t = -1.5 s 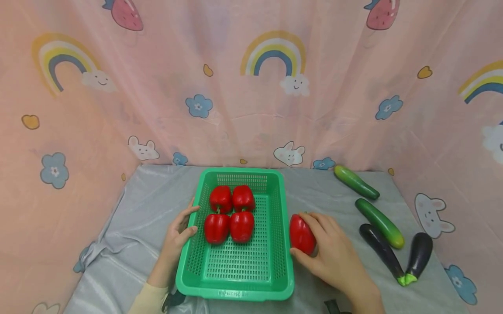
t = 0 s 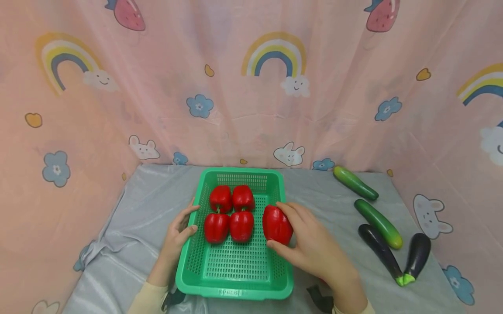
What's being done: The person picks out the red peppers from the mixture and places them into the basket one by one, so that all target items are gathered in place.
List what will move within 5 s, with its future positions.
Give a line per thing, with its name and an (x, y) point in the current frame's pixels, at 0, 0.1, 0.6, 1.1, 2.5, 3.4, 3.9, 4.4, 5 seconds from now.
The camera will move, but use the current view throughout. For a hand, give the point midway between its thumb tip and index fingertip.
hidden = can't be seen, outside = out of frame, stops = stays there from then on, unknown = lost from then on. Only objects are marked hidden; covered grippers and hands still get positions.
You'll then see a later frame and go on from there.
red bell pepper: (277, 226) (275, 226) (267, 223) (253, 223) (227, 218) (220, 233) (216, 243) (214, 251) (210, 257)
right hand: (276, 224) (275, 223) (266, 221) (254, 220) (230, 216) (220, 231) (216, 242) (213, 251) (209, 258)

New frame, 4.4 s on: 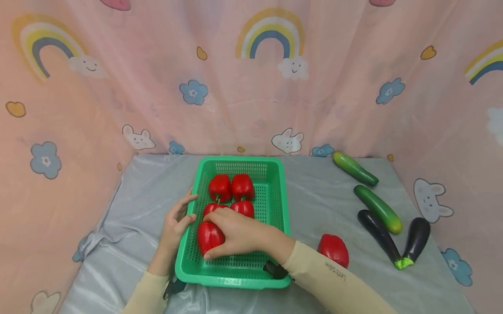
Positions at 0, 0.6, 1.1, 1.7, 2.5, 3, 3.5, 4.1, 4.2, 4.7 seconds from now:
red bell pepper: (211, 239) (208, 245) (208, 246) (209, 250) stops
right hand: (211, 240) (208, 246) (209, 247) (211, 247) (216, 243) (216, 241) (222, 233) (230, 228) (231, 228) (245, 224)

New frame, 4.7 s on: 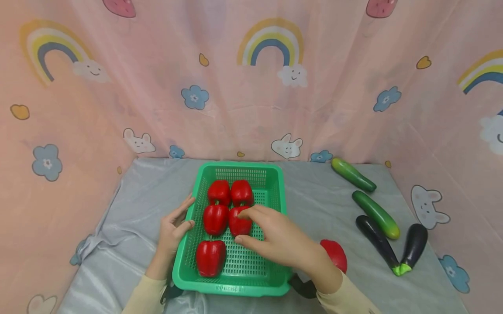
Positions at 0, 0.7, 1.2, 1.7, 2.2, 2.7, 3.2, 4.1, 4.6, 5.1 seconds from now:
red bell pepper: (332, 257) (332, 257) (332, 257) (332, 257) (332, 257) (332, 257) (331, 258) (331, 254) (330, 244) (326, 235)
right hand: (244, 228) (279, 223) (305, 224) (322, 232) (334, 244) (334, 251) (333, 251) (334, 245) (332, 239) (329, 233)

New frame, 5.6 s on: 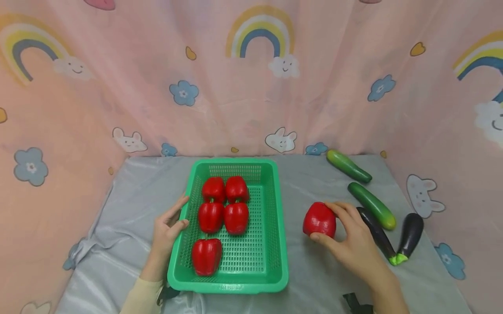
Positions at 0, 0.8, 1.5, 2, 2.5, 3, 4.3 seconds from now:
red bell pepper: (319, 222) (306, 212) (290, 209) (278, 210) (270, 210) (261, 210) (240, 232)
right hand: (322, 219) (309, 209) (294, 210) (281, 213) (273, 211) (262, 211) (243, 232)

